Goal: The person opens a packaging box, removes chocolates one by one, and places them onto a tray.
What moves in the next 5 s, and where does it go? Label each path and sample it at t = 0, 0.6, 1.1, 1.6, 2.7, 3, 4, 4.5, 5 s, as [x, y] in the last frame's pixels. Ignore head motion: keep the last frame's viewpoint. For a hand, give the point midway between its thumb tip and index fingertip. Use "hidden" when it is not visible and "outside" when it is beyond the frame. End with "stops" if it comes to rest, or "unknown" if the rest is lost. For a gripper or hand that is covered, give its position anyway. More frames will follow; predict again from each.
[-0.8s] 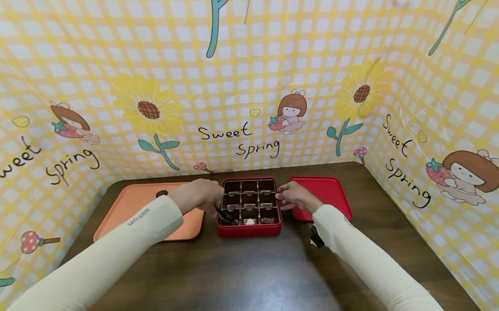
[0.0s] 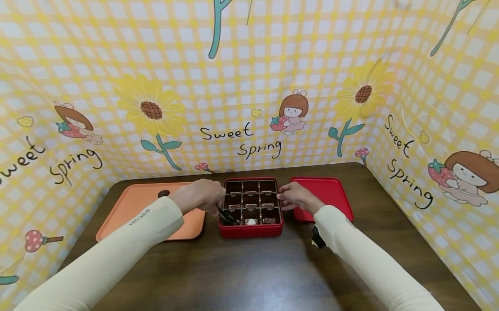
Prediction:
metal tongs: [225, 213] [222, 213] [222, 210] [221, 205] [191, 194] [184, 200] [176, 215] [177, 215] [185, 200]
round dark chocolate: hidden [232, 220] [233, 217] [235, 212] [204, 200] [197, 205] [189, 221] stops
left hand: [208, 212] [207, 211] [204, 207] [202, 203] [169, 195] [162, 200] [158, 214] [158, 215] [163, 201]

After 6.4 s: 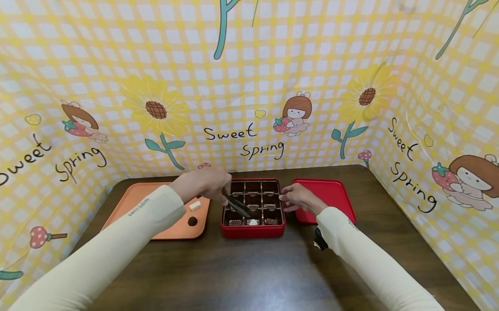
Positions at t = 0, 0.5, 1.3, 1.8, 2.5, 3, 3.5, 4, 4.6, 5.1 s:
metal tongs: [237, 206] [242, 212] [246, 214] [247, 214] [247, 213] [243, 207] [232, 197] [209, 196] [187, 199] [169, 205]
white heart-shaped chocolate: [253, 222] [253, 222] [254, 223] [254, 222] [254, 221] [253, 214] [242, 204] [219, 203] [198, 205] [180, 211]
left hand: [219, 202] [227, 207] [231, 211] [232, 211] [230, 208] [225, 203] [211, 197] [186, 196] [167, 200] [151, 205]

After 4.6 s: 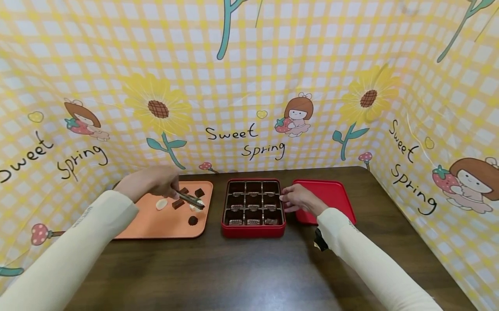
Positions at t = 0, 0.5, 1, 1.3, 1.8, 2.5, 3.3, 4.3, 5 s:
metal tongs: [188, 199] [170, 204] [163, 210] [162, 211] [163, 213] [163, 207] [210, 194] [252, 208] [258, 212]
white heart-shaped chocolate: [199, 205] [181, 210] [173, 217] stops
left hand: [169, 199] [152, 204] [145, 209] [145, 210] [145, 212] [146, 208] [191, 196] [235, 201] [241, 205]

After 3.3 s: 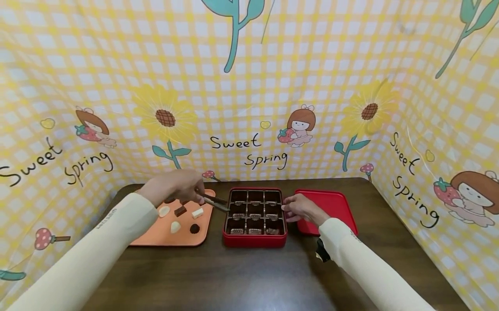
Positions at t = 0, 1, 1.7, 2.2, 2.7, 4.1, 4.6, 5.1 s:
metal tongs: [213, 201] [254, 215] [260, 220] [262, 220] [264, 220] stops
left hand: [195, 203] [237, 208] [244, 212] [246, 214] [248, 217] stops

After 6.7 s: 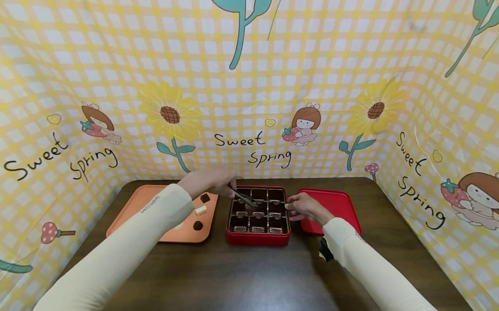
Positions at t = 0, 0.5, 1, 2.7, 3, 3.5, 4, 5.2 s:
metal tongs: [243, 197] [223, 195] [209, 194] hidden [154, 213] [153, 216] hidden [243, 231]
rectangular brown chocolate: [253, 206] [232, 204] [218, 202] hidden [164, 220] stops
left hand: [222, 197] [206, 194] [192, 194] unknown

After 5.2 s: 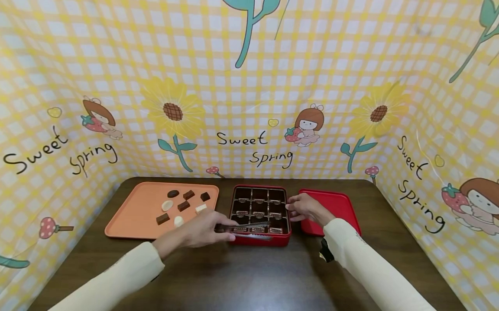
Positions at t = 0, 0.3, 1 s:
metal tongs: [245, 231] [255, 240] [256, 267]
left hand: [230, 230] [237, 240] [241, 264]

